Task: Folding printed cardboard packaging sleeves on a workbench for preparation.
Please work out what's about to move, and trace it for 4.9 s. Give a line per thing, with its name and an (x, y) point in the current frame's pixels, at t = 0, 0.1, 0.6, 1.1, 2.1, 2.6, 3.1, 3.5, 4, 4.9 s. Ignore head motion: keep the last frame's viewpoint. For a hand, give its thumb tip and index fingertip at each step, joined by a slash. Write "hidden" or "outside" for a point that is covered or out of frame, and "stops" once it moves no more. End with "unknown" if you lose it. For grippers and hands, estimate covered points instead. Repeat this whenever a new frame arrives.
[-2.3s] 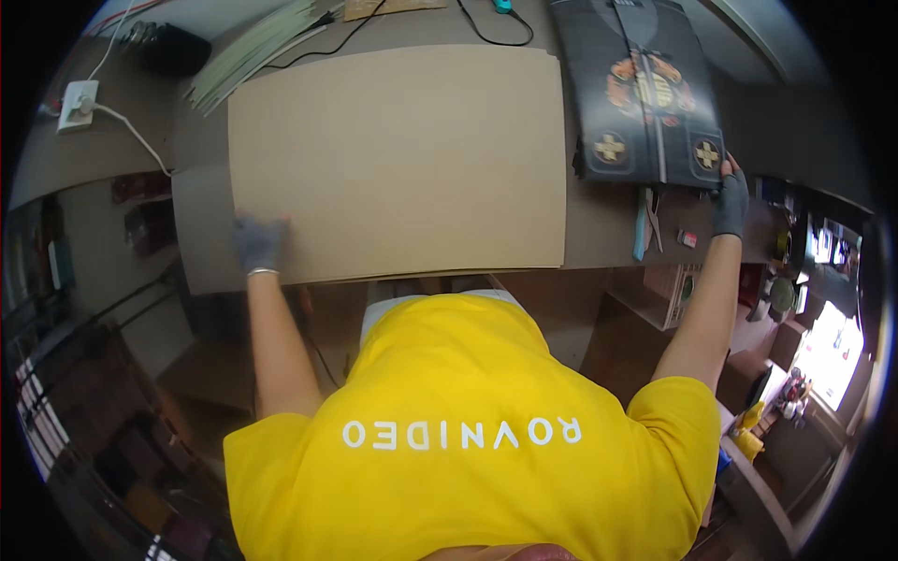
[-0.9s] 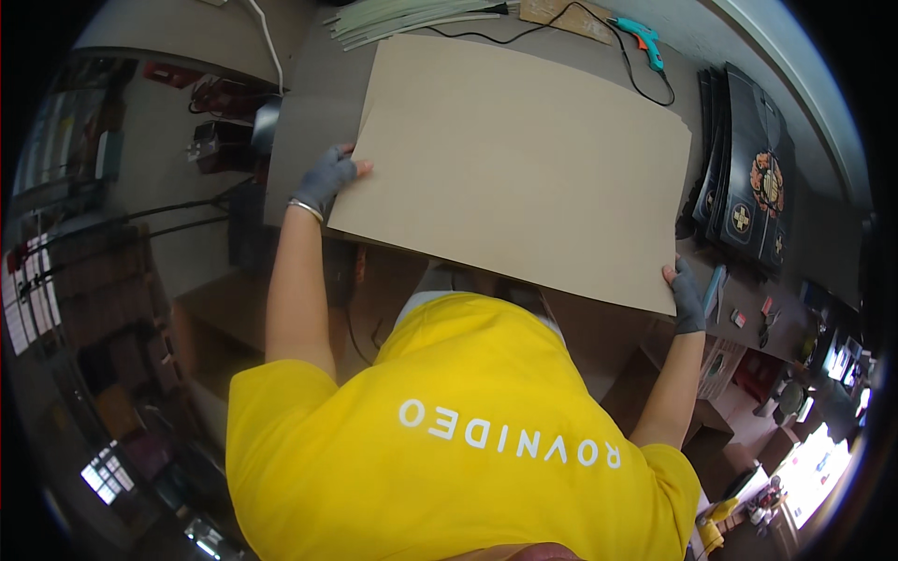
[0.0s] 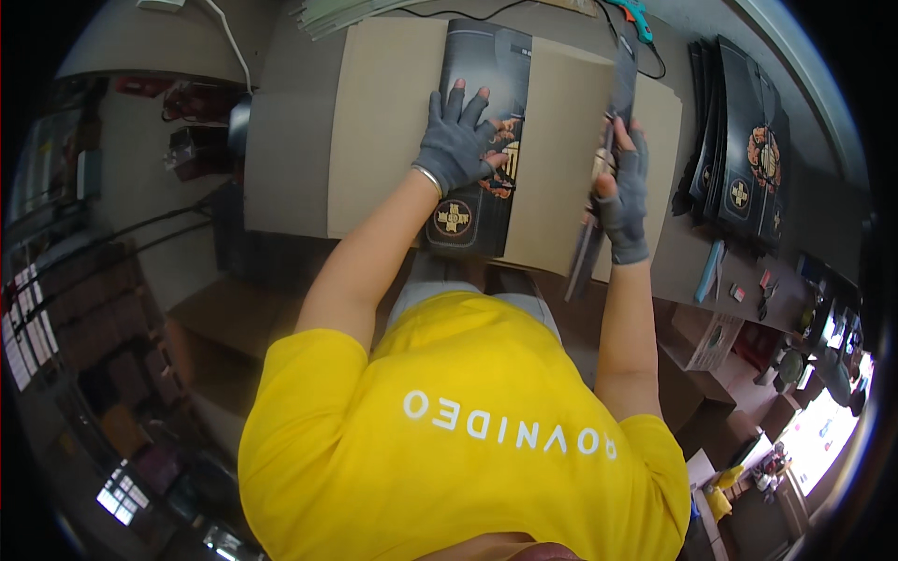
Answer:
left hand: (503, 160)/(497, 120) (503, 177)/(501, 114) (497, 169)/(498, 102) (501, 165)/(509, 86) (511, 158)/(516, 92) (512, 160)/(519, 92) (513, 157)/(517, 89) (504, 99)/(489, 45) (493, 176)/(505, 121) (462, 262)/(462, 210)
right hand: (594, 169)/(619, 122) (562, 158)/(587, 116) (518, 159)/(528, 121) (523, 161)/(529, 124) (532, 115)/(551, 77) (579, 43)/(606, 19) (537, 191)/(542, 180) (525, 127)/(530, 94) (531, 120)/(534, 90) (575, 250)/(574, 248)

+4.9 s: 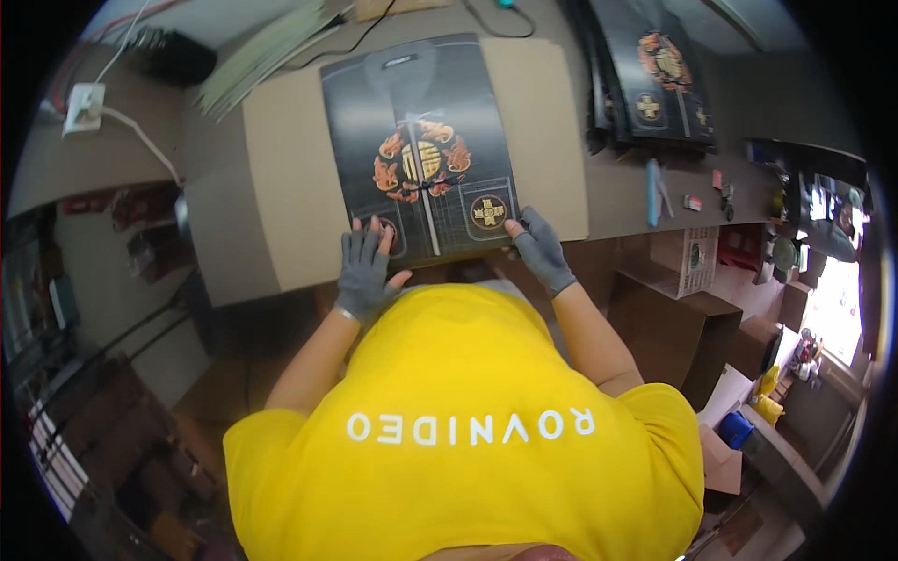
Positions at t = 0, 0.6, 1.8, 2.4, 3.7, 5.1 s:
black printed cardboard sleeve: (418, 149) (662, 66) (655, 57) stops
left hand: (407, 274)/(387, 227) (300, 220)/(260, 218) (277, 206)/(258, 207) (291, 214)/(259, 169) (400, 214)/(382, 129) (416, 167)/(385, 112)
right hand: (506, 224)/(508, 222) (707, 129)/(713, 126) (599, 180)/(592, 163) (595, 186)/(590, 163) (424, 169)/(418, 128) (424, 176)/(418, 132)

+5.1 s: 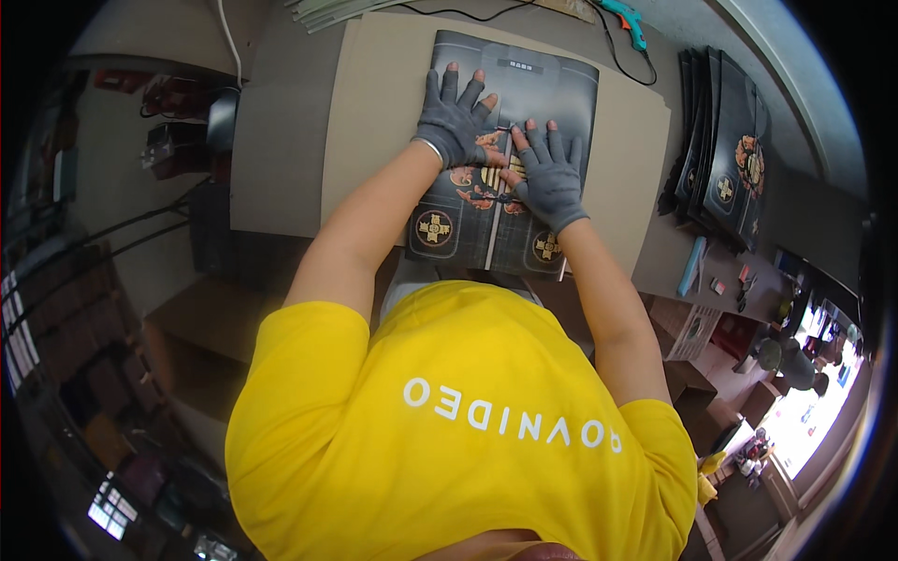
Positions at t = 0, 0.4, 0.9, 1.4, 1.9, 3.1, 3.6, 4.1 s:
left hand: (501, 160)/(489, 94) (500, 161)/(491, 92) (501, 158)/(507, 95) unknown

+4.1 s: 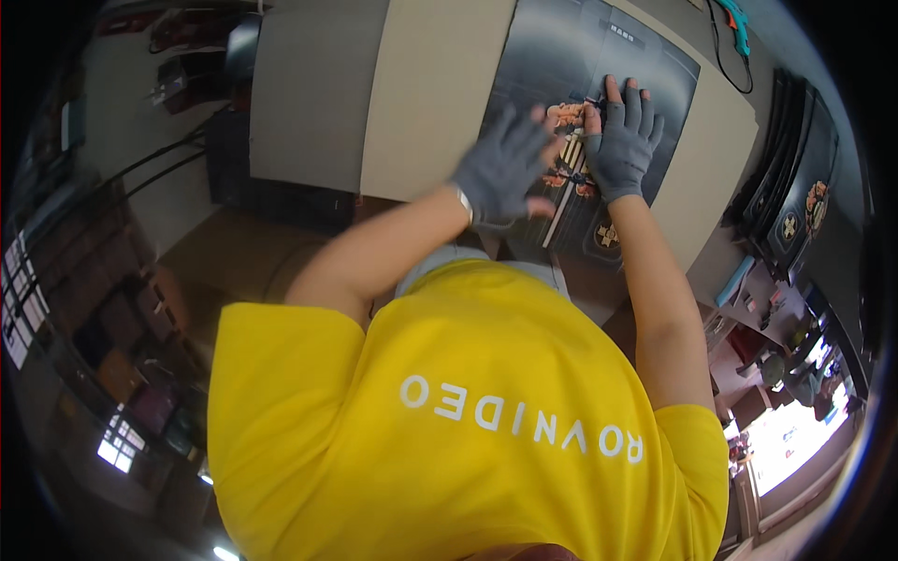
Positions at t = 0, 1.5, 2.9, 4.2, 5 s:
black printed cardboard sleeve: (582, 133) (600, 136) (623, 124) (630, 126) (599, 124)
left hand: (547, 209)/(559, 136) (531, 242)/(548, 161) (540, 234)/(553, 182) (557, 216)/(573, 183) (563, 139)/(578, 59)
right hand: (588, 110)/(608, 79) (571, 144)/(567, 150) (440, 132)/(431, 87) (400, 249)/(362, 231) (624, 193)/(667, 152)

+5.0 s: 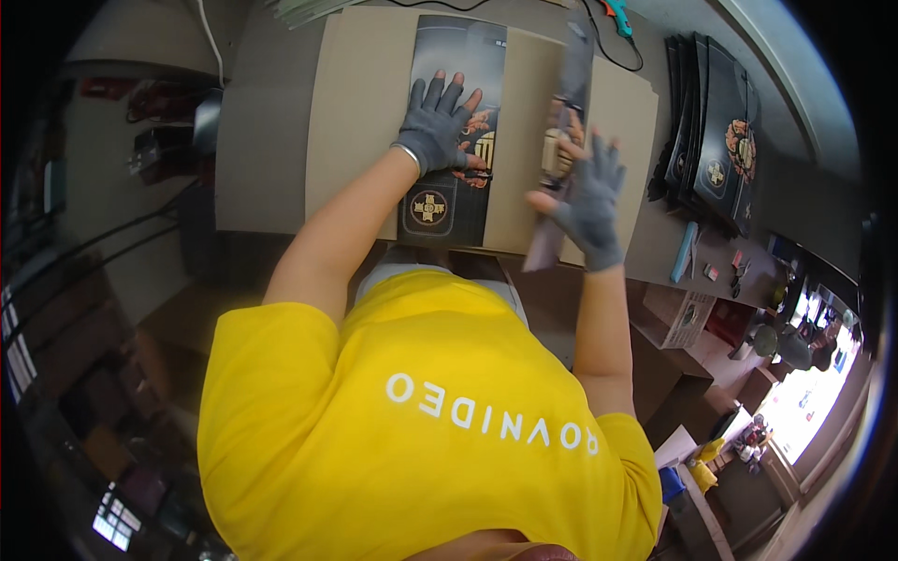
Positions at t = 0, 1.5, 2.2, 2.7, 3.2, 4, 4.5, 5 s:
left hand: (478, 162)/(477, 90) (470, 187)/(485, 100) (466, 188)/(497, 104) (490, 176)/(498, 105) (482, 178)/(491, 111) (482, 176)/(491, 112) (477, 173)/(486, 108) (480, 164)/(481, 96)
right hand: (532, 188)/(562, 142) (490, 193)/(508, 129) unknown

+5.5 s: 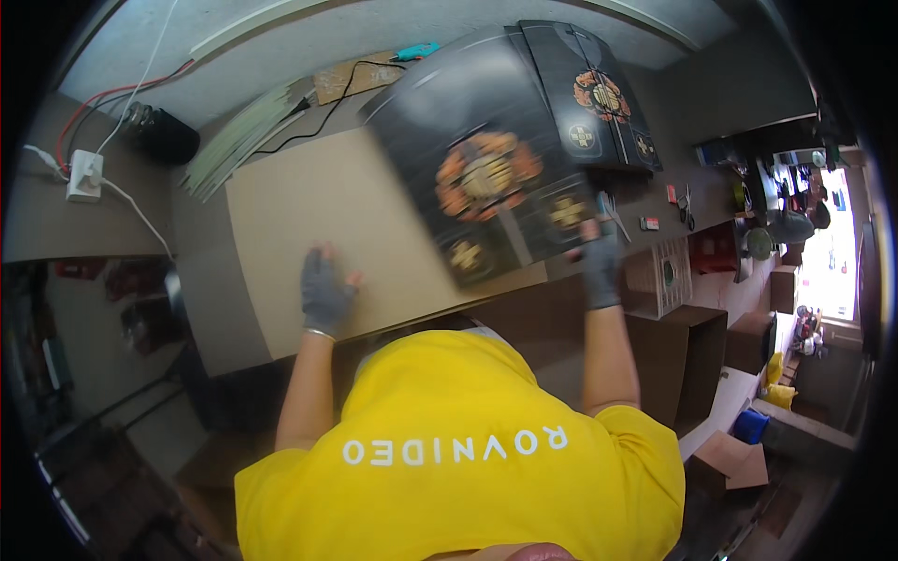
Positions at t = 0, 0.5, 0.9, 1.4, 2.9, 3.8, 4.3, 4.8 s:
black printed cardboard sleeve: (480, 161) (588, 99) stops
black printed cardboard sleeve: (358, 231) (387, 218) (389, 220) (383, 224) (401, 227) (395, 223) stops
left hand: (358, 275)/(324, 242) (292, 291)/(244, 287) (296, 288)/(249, 287) (267, 281)/(254, 265) unknown
right hand: (590, 217)/(587, 214) (610, 180)/(617, 170) (527, 238)/(544, 215) (547, 242)/(539, 215) (499, 174)/(492, 150) (391, 229)/(389, 185) (390, 233)/(390, 187) (392, 214)/(383, 178)

